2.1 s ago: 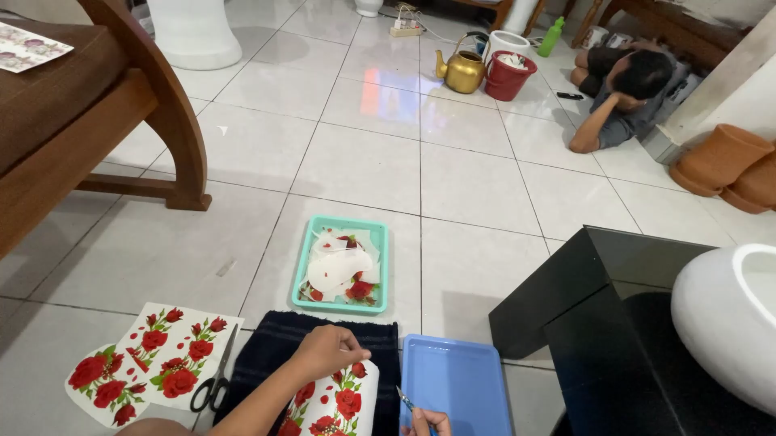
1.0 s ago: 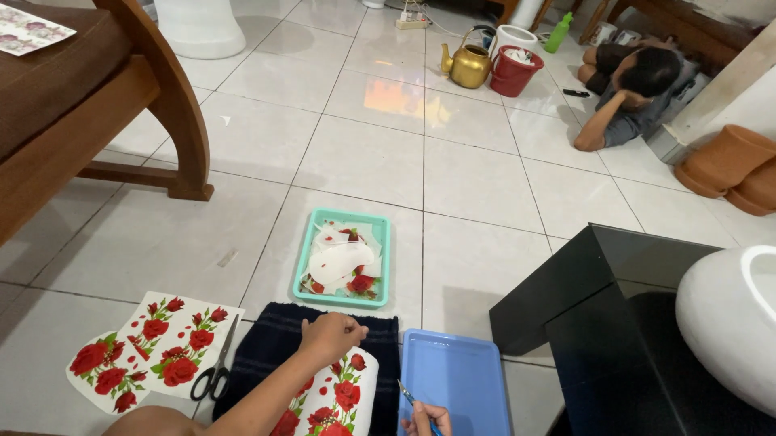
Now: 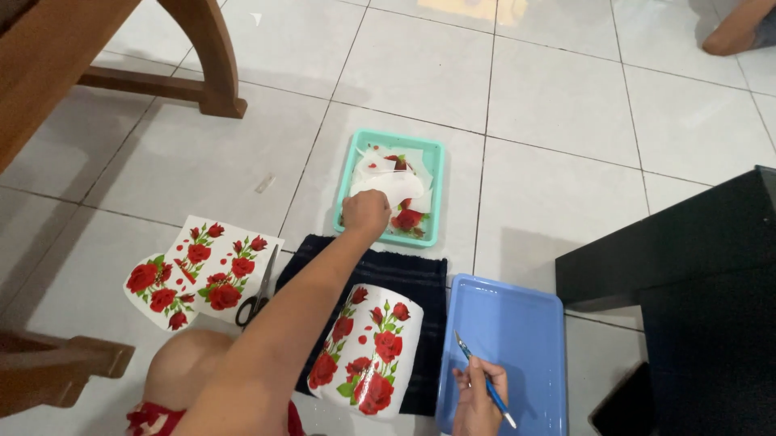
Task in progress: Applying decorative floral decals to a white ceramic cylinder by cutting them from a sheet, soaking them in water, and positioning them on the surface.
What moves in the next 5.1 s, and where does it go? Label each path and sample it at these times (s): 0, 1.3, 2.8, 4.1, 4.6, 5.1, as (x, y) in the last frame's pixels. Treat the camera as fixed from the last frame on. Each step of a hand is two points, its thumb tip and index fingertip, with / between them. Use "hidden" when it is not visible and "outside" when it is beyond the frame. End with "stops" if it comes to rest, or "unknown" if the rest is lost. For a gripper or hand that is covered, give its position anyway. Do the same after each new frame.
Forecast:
white ceramic cylinder with rose decals: (366, 350) (366, 350) (366, 350) (367, 384) (366, 366) (362, 363)
blue craft knife: (486, 381) (489, 380) (474, 369) (482, 392) (445, 415) (429, 414)
left hand: (383, 211)/(382, 213) (395, 209)/(394, 222) (388, 260)/(384, 262) (378, 364)/(378, 358) (374, 354)/(367, 341) (368, 348)/(358, 336)
right hand: (476, 363)/(476, 363) (480, 359)/(476, 363) (464, 355)/(465, 357) (470, 369)/(459, 359) (425, 392)/(427, 389) (404, 396)/(409, 391)

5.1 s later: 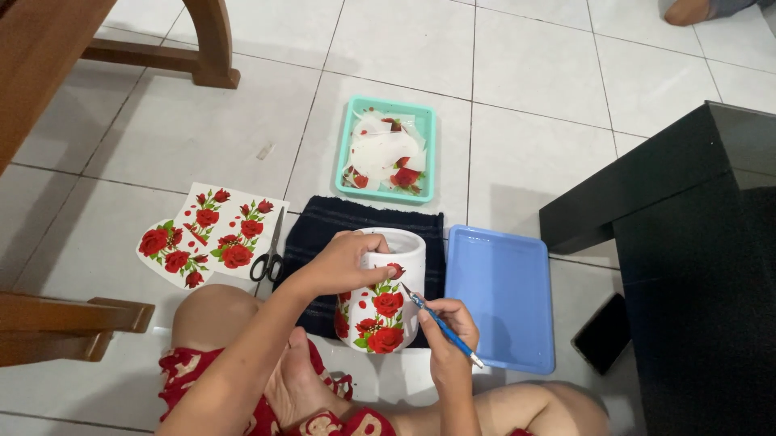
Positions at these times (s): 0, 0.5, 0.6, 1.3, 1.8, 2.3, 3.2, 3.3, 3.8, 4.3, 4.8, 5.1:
blue craft knife: (444, 327) (436, 332) (428, 333) (410, 337) (413, 334) (414, 333) (455, 303) (454, 305) (452, 273) (451, 258) (462, 276) (457, 285)
left hand: (389, 274)/(378, 266) (392, 272)/(381, 265) (392, 270)/(380, 263) (391, 268)/(378, 261) (386, 274)/(380, 261) (385, 274)/(377, 261) (383, 279)/(381, 257) (382, 279)/(380, 259) (381, 285)/(380, 262) stops
right hand: (421, 315)/(425, 310) (411, 316)/(417, 312) (406, 315)/(413, 316) (397, 320)/(404, 326) (398, 315)/(403, 322) (398, 315)/(405, 320) (420, 295)/(427, 294) (419, 297)/(425, 295) (419, 286)/(428, 276) (420, 278)/(430, 266) (429, 284)/(438, 275) (427, 289)/(437, 279)

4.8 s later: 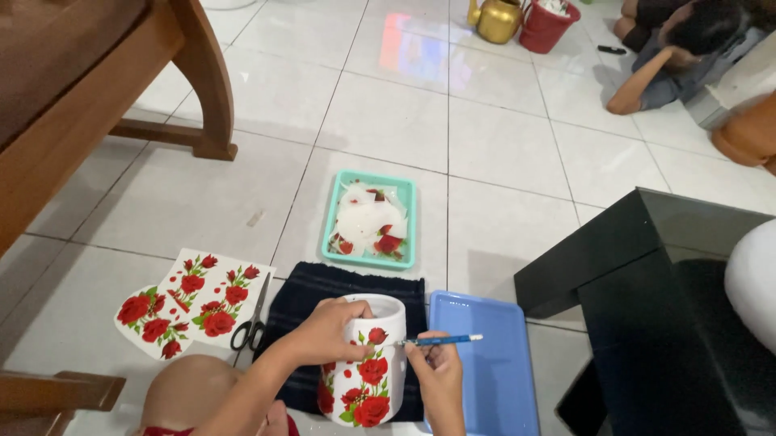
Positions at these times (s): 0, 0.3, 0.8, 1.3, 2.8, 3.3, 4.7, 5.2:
blue craft knife: (440, 340) (437, 350) (449, 354) (435, 353) (439, 316) (433, 363) (415, 369) (440, 375)
left hand: (362, 353)/(366, 327) (362, 355)/(364, 329) (364, 349)/(364, 324) (364, 350)/(362, 325) (366, 353)/(364, 330) (370, 347)/(364, 326) (382, 348)/(361, 341) (390, 293)/(371, 309)
right hand: (409, 349)/(418, 339) (408, 354)/(417, 344) (425, 354)/(433, 346) (401, 356)/(413, 346) (411, 334)/(422, 317) (402, 359)/(415, 356) (390, 354)/(403, 346) (419, 356)/(426, 350)

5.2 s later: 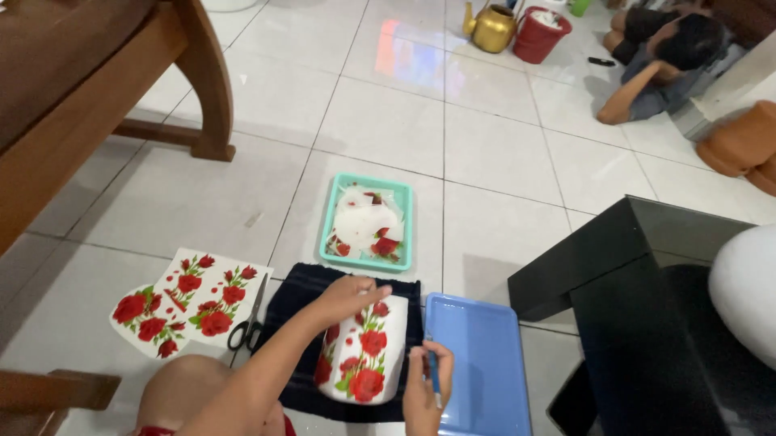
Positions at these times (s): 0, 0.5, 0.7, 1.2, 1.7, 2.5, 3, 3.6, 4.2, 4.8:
white ceramic cylinder with rose decals: (363, 348) (359, 325) (357, 322) (357, 322) (357, 322) (369, 330) (369, 360) (369, 359) (362, 356) (360, 357)
blue craft knife: (434, 372) (465, 341) (450, 269) (402, 223) (431, 290) (445, 409) (436, 406) (423, 404) (396, 398) (388, 402)
left hand: (387, 291)/(368, 307) (361, 261)/(364, 265) (313, 294)/(321, 292) (310, 317)/(318, 323) (316, 314)/(320, 321) (378, 298)/(366, 284) (370, 336)/(353, 319) (365, 339)/(356, 326) (359, 343)/(343, 324) (356, 340)/(341, 328)
right hand: (414, 353)/(421, 347) (434, 320)/(445, 314) (420, 252)/(433, 247) (387, 223)/(396, 214) (412, 275)/(414, 273) (437, 378)/(427, 374) (428, 383)/(420, 380) (411, 378)/(416, 370) (377, 375)/(390, 374) (371, 381)/(381, 376)

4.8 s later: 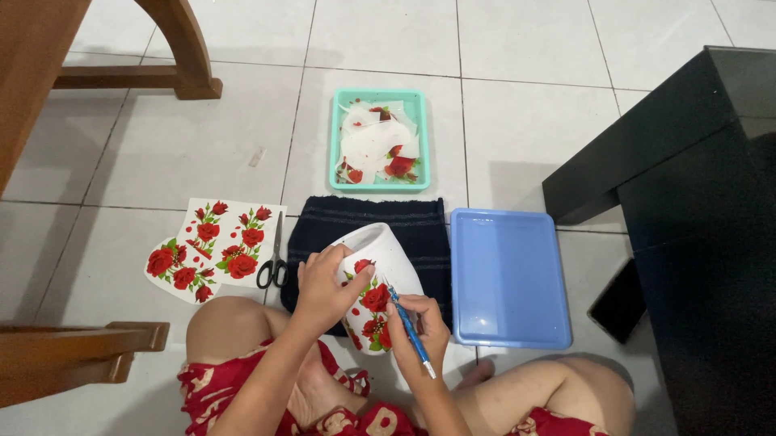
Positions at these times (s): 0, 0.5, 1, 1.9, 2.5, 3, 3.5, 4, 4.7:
blue craft knife: (410, 329) (411, 327) (417, 324) (405, 325) (393, 340) (439, 301) (437, 315) (439, 310) (456, 305)
left hand: (370, 273)/(354, 263) (371, 273)/(354, 264) (369, 268)/(356, 266) (373, 276)/(352, 262) (368, 274)/(349, 263) (376, 287)/(357, 270) (379, 281)/(360, 269) (378, 290)/(360, 271) (382, 287)/(374, 250)
right hand: (390, 311)/(400, 306) (392, 309)/(401, 305) (397, 305)/(407, 300) (384, 306)/(393, 303) (378, 318)/(387, 321) (410, 295)/(415, 286) (408, 307)/(407, 298) (410, 305)/(410, 297) (455, 294)/(440, 283)

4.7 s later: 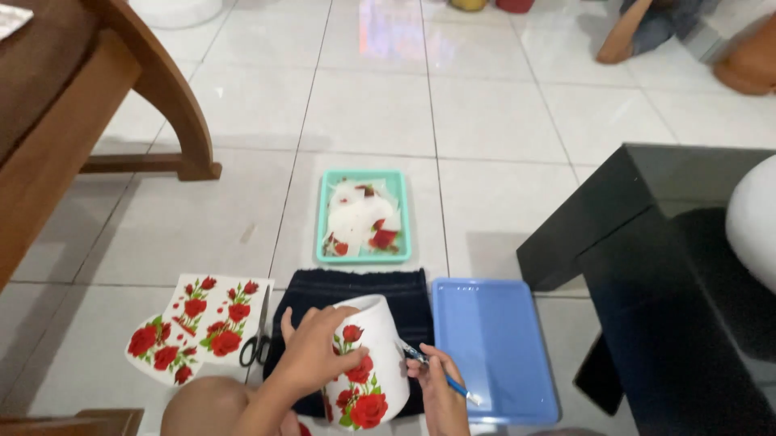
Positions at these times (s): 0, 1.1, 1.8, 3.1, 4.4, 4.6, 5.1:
blue craft knife: (439, 372) (427, 370) (427, 371) (429, 372) (411, 356) (414, 362) (405, 366)
left hand: (362, 355)/(355, 318) (374, 349)/(357, 320) (379, 344)/(358, 321) (376, 347)/(361, 321) (369, 328)/(365, 323) (374, 341)/(365, 320) (375, 350)/(365, 318)
right hand: (437, 360)/(422, 349) (396, 372)/(405, 347) (397, 371)/(407, 348) (404, 369)/(411, 348) (374, 354)/(391, 336) (384, 355)/(392, 347) (384, 356)/(390, 348)

